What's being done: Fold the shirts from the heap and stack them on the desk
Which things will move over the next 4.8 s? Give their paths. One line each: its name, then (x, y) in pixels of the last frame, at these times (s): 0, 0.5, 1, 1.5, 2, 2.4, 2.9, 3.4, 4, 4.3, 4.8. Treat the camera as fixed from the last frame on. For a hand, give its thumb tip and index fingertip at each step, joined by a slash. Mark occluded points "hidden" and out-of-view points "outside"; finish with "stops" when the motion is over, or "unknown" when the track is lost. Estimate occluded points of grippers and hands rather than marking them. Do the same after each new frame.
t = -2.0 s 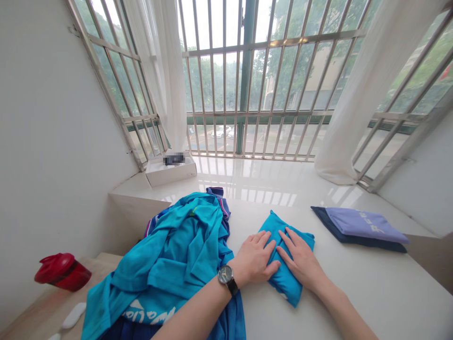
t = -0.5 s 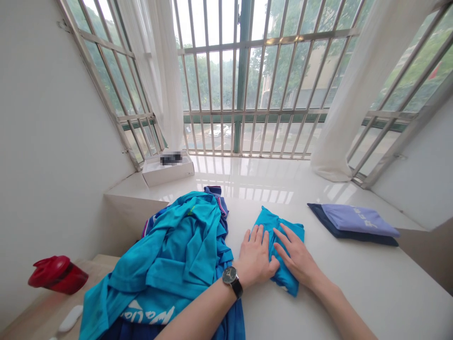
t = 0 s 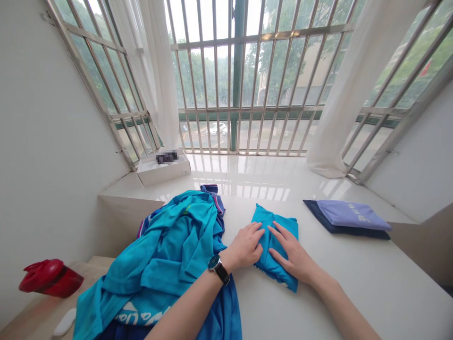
left hand: (261, 245)/(266, 230) (274, 249)/(266, 228) (273, 248)/(265, 229) (268, 242)/(264, 234) (271, 248)/(266, 229) unknown

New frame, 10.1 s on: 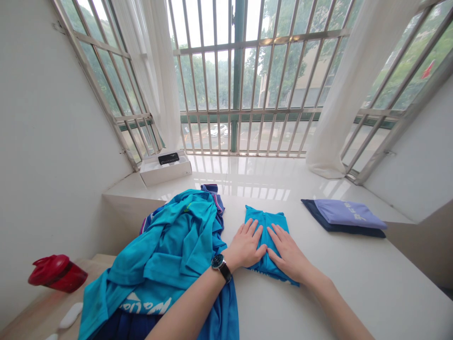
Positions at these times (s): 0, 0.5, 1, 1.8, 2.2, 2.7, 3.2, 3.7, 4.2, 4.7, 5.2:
folded turquoise marathon shirt: (268, 244) (268, 244) (264, 247) (269, 264) (267, 275) (281, 334) outside (265, 321) (264, 301) (271, 283) (295, 305)
right hand: (267, 248)/(267, 230) (267, 248)/(267, 230) (263, 255)/(264, 232) (268, 243)/(263, 227) (267, 250)/(262, 232) (295, 332)/(284, 292) outside/(333, 316) (297, 288)/(280, 272) (300, 275)/(292, 263) (293, 255)/(294, 243) (305, 261)/(310, 246)

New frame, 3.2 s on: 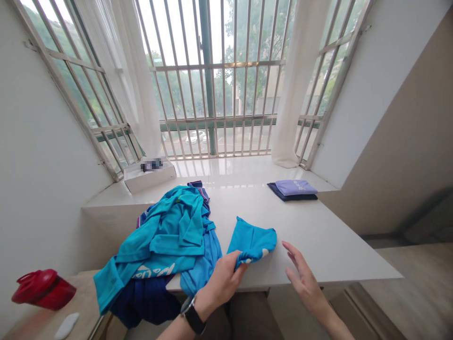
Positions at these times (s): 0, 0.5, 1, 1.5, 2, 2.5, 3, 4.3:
folded turquoise marathon shirt: (251, 242) (237, 238) (237, 232) (244, 229) (255, 231) (254, 235) (255, 235) (250, 227)
left hand: (249, 261)/(253, 257) (219, 222)/(230, 225) (218, 219)/(226, 221) (235, 240)/(230, 231) (237, 234)/(241, 231) (242, 212)/(239, 209) (240, 208)/(238, 210) (270, 225)/(268, 209)
right hand: (285, 263)/(282, 243) (259, 228)/(251, 226) (260, 221)/(257, 218) (259, 216)/(261, 210) (268, 219)/(272, 212) (257, 214)/(262, 213) (259, 209)/(261, 213) (300, 186)/(299, 187)

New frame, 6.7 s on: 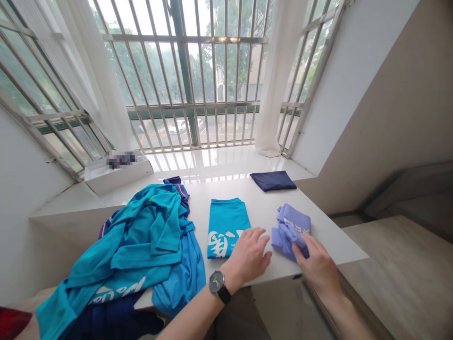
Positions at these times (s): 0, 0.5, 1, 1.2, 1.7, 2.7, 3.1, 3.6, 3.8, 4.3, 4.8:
folded lavender shirt: (292, 231) (292, 235) (289, 233) (291, 236) (301, 257) (279, 222) (259, 206) (229, 224) (228, 225) (228, 227) (230, 219)
left hand: (271, 252)/(271, 239) (303, 266)/(297, 235) (286, 254)/(288, 235) (288, 259)/(296, 244) (296, 280)/(313, 266) (263, 197)/(269, 198) (235, 186)/(243, 184) (213, 204)/(217, 201) (212, 207)/(217, 205) (216, 219)/(215, 210) (211, 221)/(210, 202)
right hand: (291, 242)/(294, 234) (306, 250)/(302, 242) (301, 229)/(296, 217) (311, 239)/(307, 233) (326, 278)/(315, 271) (304, 244)/(290, 235) (298, 219)/(278, 212) (245, 225)/(240, 223) (244, 222)/(241, 219) (238, 228)/(242, 224) (250, 217)/(249, 216)

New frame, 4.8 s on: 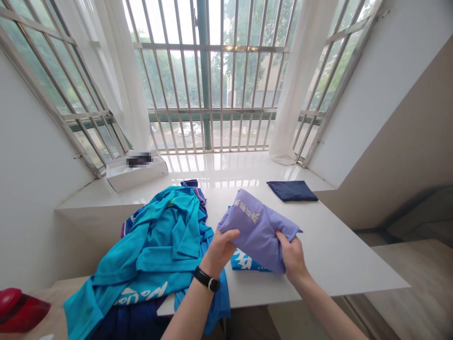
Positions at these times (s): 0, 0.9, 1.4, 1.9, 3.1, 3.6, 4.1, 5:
folded lavender shirt: (258, 230) (263, 220) (263, 224) (254, 234) (259, 235) (257, 235) stops
left hand: (240, 230)/(236, 210) (266, 235)/(254, 228) (268, 241)/(253, 238) (259, 248)/(249, 247) (242, 251)/(236, 235) (260, 266)/(256, 237) (255, 225)/(253, 212) (232, 209)/(234, 205)
right hand: (276, 228)/(273, 226) (260, 196)/(260, 197) (253, 196)/(256, 198) (237, 208)/(242, 212) (275, 243)/(276, 241) (277, 256)/(274, 251) (254, 218)/(251, 211) (255, 212)/(257, 204)

